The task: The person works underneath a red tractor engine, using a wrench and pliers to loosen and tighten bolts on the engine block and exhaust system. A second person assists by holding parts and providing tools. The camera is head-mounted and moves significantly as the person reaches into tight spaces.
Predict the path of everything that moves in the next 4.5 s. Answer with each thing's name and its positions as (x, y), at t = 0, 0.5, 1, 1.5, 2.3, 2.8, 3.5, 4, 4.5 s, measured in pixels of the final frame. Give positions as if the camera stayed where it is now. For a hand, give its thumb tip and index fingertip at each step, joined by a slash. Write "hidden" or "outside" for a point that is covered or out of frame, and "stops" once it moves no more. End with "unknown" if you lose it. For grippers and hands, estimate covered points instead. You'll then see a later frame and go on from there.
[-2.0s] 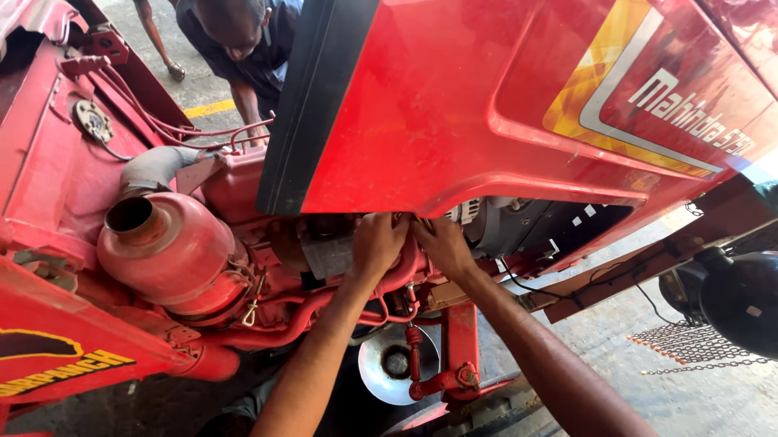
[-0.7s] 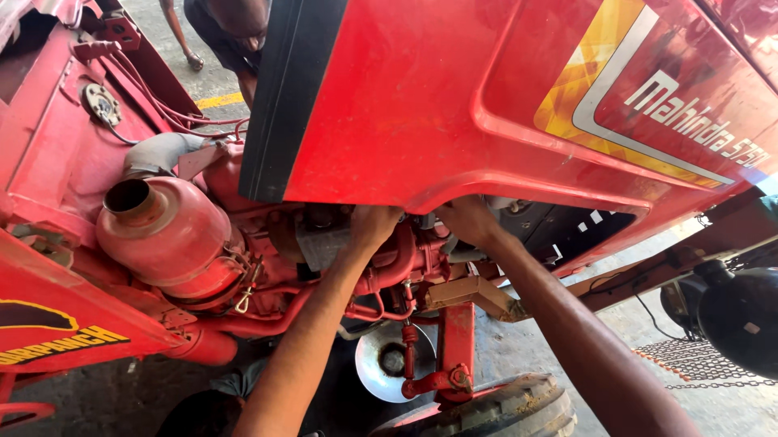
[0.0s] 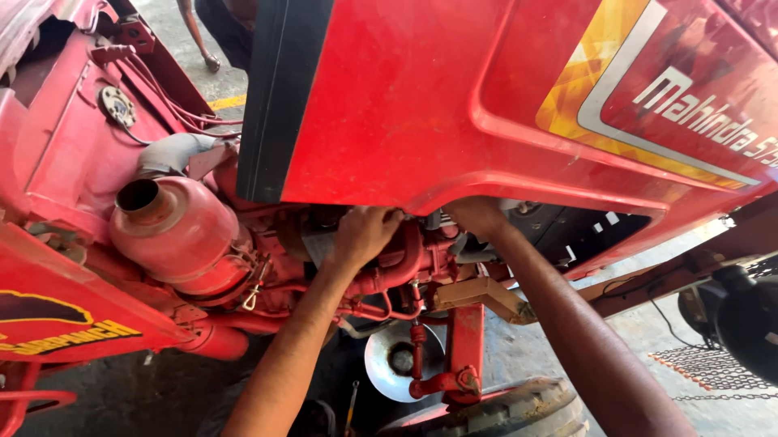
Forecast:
dark steel ring spanner: hidden hidden (390, 210) (372, 216) (370, 227) hidden hidden hidden hidden
left hand: (400, 211)/(393, 205) (409, 208)/(403, 213) (400, 207)/(397, 218) (374, 226)/(370, 232) (369, 247)/(377, 240) (394, 191)/(399, 189) (406, 194)/(399, 190) (405, 195)/(397, 204) (403, 194)/(399, 191)
right hand: (443, 202)/(447, 202) (447, 211)/(444, 203) (441, 193)/(438, 197) (433, 197)/(433, 199) (444, 198)/(437, 188) (439, 175)/(438, 160) (445, 178)/(445, 170) stops

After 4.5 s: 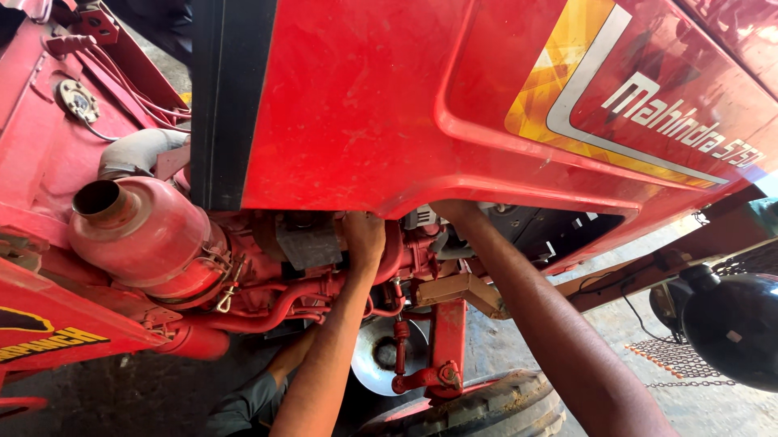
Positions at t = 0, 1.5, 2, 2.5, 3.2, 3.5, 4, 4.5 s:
dark steel ring spanner: hidden hidden (335, 219) (316, 213) (329, 218) (343, 227) (308, 206) (344, 227)
left hand: (381, 202)/(377, 198) (361, 205)/(358, 208) (346, 218)/(351, 218) (332, 208)/(338, 206) (353, 220)/(342, 196) (379, 211)/(382, 209) (328, 195)/(340, 197) (367, 241)/(374, 233)
right hand: (424, 179)/(425, 171) (423, 177)/(421, 164) (421, 177)/(418, 158) (424, 174)/(422, 157) (426, 175)/(425, 152) (427, 175)/(426, 152) (428, 174)/(427, 150) (414, 278)/(407, 291)

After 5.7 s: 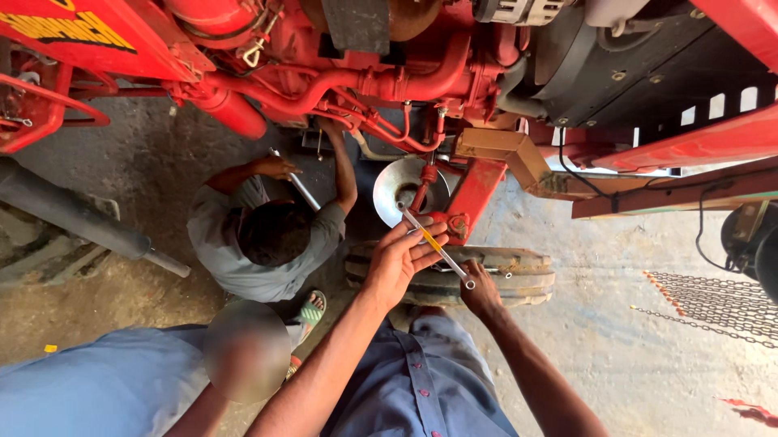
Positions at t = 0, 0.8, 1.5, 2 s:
chrome ring spanner with yellow band: (434, 244) (417, 147) (443, 3) hidden
chrome spanner with yellow band: (484, 273) (438, 255) (438, 255) hidden
left hand: (418, 234)/(432, 218) (372, 148)/(380, 147) (426, 2)/outside outside
right hand: (464, 279)/(457, 265) (453, 150)/(444, 150) (427, 39)/(436, 30) (423, 44)/(437, 15)

